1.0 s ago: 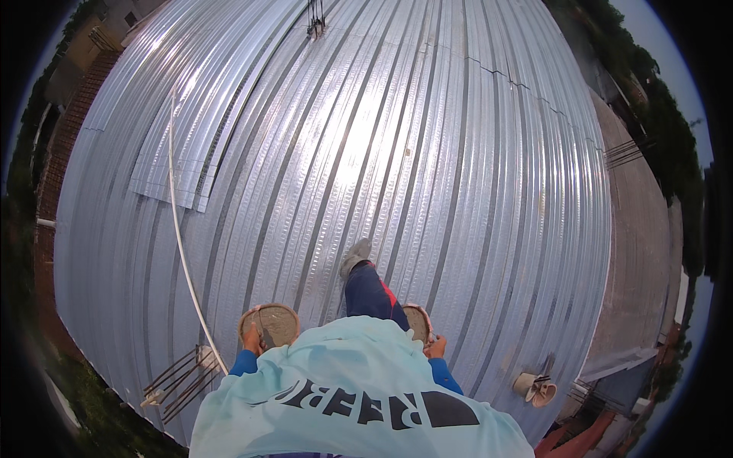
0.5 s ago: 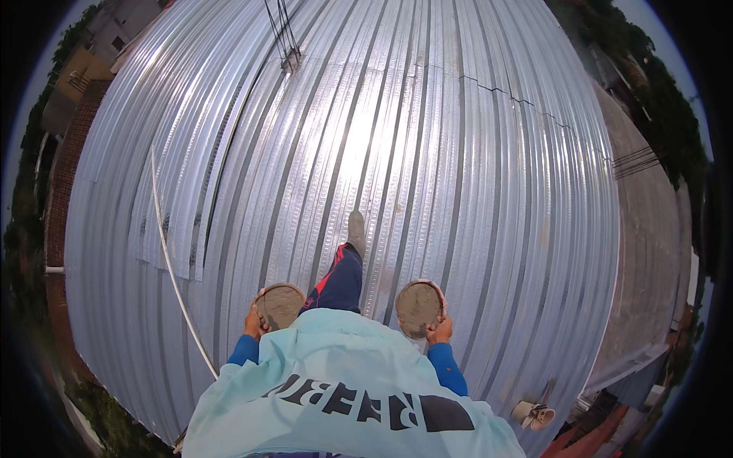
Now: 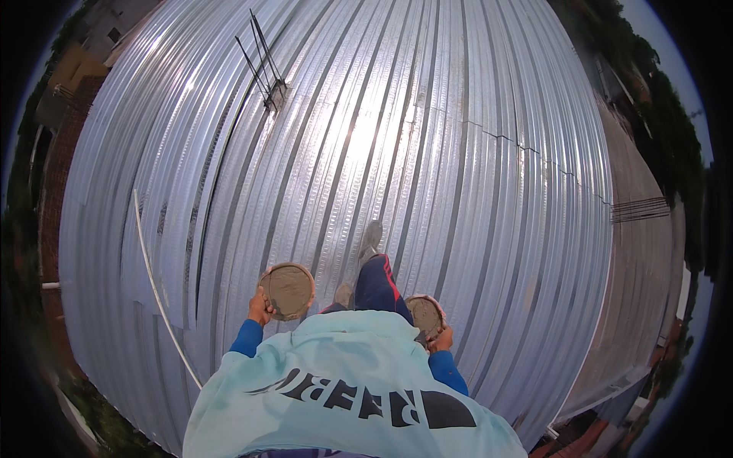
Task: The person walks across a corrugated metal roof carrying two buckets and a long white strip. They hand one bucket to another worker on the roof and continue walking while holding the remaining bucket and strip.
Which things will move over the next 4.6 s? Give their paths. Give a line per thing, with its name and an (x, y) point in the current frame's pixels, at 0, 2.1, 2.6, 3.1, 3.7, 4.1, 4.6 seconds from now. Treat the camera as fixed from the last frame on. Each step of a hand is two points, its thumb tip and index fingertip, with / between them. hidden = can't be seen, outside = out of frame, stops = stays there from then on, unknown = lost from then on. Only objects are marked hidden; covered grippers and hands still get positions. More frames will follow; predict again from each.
tan bucket full of mortar: (286, 291) hidden hidden hidden outside outside outside
pink bucket full of mortar: (424, 318) outside outside outside outside outside outside
right hand: (445, 325)/(441, 326) outside outside outside outside outside outside

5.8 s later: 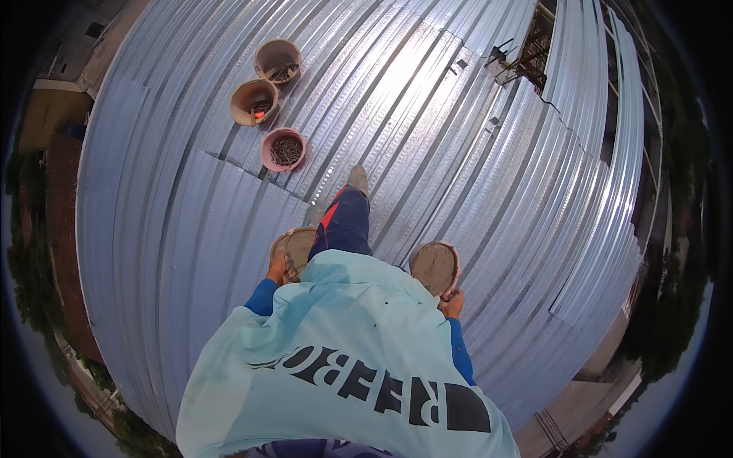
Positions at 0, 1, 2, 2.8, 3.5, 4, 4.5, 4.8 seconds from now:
tan bucket full of mortar: (295, 251) (326, 80) outside outside outside outside outside outside
pink bucket full of mortar: (434, 268) (474, 101) outside outside outside outside outside outside
left hand: (280, 244)/(285, 259) (302, 74)/(308, 81) outside outside outside outside outside outside
right hand: (459, 289)/(454, 291) (502, 114)/(498, 114) outside outside outside outside outside outside

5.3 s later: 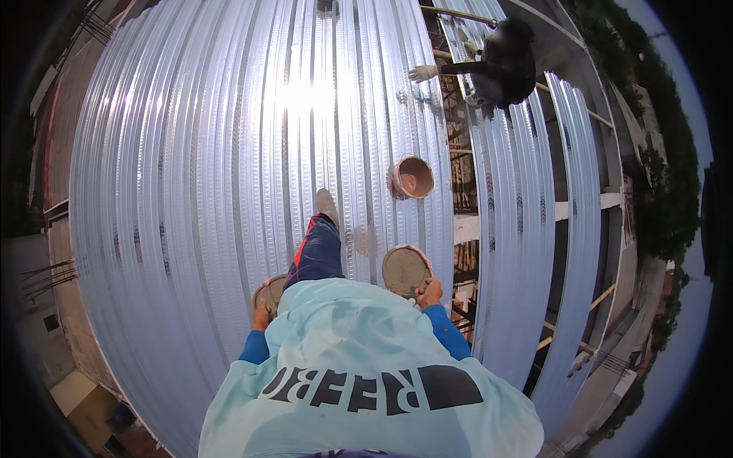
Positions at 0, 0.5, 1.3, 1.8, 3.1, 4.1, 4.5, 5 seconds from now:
tan bucket full of mortar: (271, 297) (271, 192) (307, 53) (323, 29) (371, 72) (315, 18) (269, 16) (252, 10)
pink bucket full of mortar: (407, 270) (423, 192) (428, 67) (425, 57) hidden (483, 46) stops
empty pink bucket: (411, 179) (411, 179) (411, 179) (411, 179) (414, 183) (385, 83) (362, 11) outside
left hand: (261, 295)/(266, 308) (250, 191)/(255, 202) (286, 47)/(287, 52) (310, 23)/(304, 27) (361, 53)/(353, 52) (300, 15)/(298, 19) (248, 13)/(251, 15) (226, 14)/(232, 9)
right hand: (430, 279)/(429, 278) (448, 198)/(449, 199) (447, 72)/(447, 73) (443, 58)/(442, 59) (398, 173)/(400, 174) (396, 84)/(397, 88) (366, 7)/(366, 11) outside

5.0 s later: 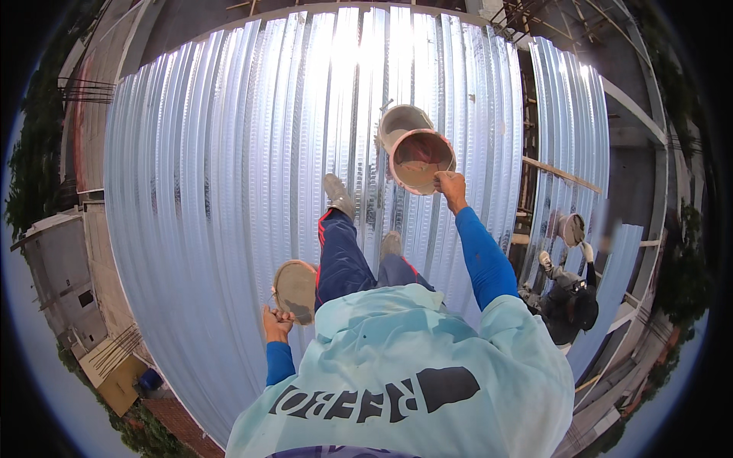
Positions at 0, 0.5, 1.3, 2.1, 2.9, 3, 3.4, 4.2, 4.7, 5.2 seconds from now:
tan bucket full of mortar: (297, 291) (264, 202) (265, 50) outside outside (426, 0) outside outside outside outside
empty pink bucket: (421, 161) (414, 140) (410, 113) (435, 107) hidden hidden hidden hidden hidden hidden
left hand: (264, 306)/(273, 313) (235, 224)/(242, 231) (235, 51)/(236, 58) outside (377, 2)/(386, 2) (390, 6)/(400, 6) outside outside outside outside
right hand: (440, 176)/(437, 179) (433, 137)/(433, 143) (425, 125)/(426, 135) (478, 123)/(475, 129) (561, 16)/(562, 20) (561, 10)/(562, 14) (577, 21)/(578, 26) (574, 4)/(576, 10) (571, 7)/(572, 10) outside/(581, 2)

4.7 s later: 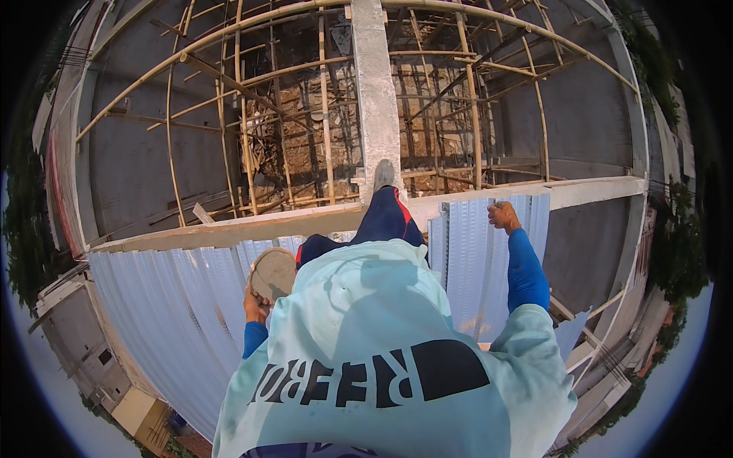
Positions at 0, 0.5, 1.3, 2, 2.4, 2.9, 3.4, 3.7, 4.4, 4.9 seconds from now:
tan bucket full of mortar: (274, 276) (312, 231) (324, 121) (327, 4) outside outside outside outside outside hidden
left hand: (245, 284)/(255, 294) (274, 251)/(286, 260) (297, 131)/(308, 140) (308, 8)/(319, 13) outside outside outside outside outside (354, 102)/(364, 115)
right hand: (489, 208)/(489, 212) (526, 146)/(528, 151) (503, 37)/(505, 40) (449, 8)/(451, 11) outside (435, 13)/(433, 17) (434, 31)/(433, 36) (430, 5)/(428, 9) (401, 5)/(407, 8) outside

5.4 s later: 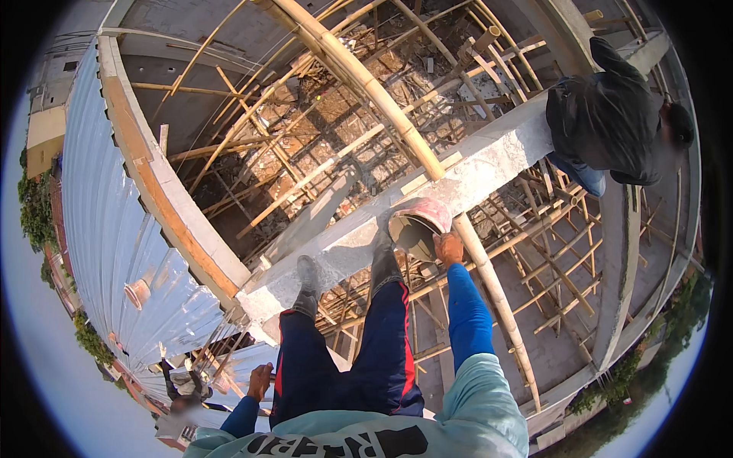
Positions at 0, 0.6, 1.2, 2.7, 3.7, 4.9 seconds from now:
empty cement-coated bucket: (419, 228) (442, 280) (250, 241) (154, 267) (116, 288) (108, 289)
left hand: (269, 365)/(275, 371) (254, 346)/(262, 347) (276, 384)/(289, 380) (182, 375)/(187, 370) (144, 347)/(147, 344) (134, 298)/(138, 299)
right hand: (436, 235)/(444, 239) (476, 306)/(483, 280) (271, 228)/(287, 243) (138, 266)/(147, 262) (104, 283)/(106, 284) (97, 305)/(100, 302)

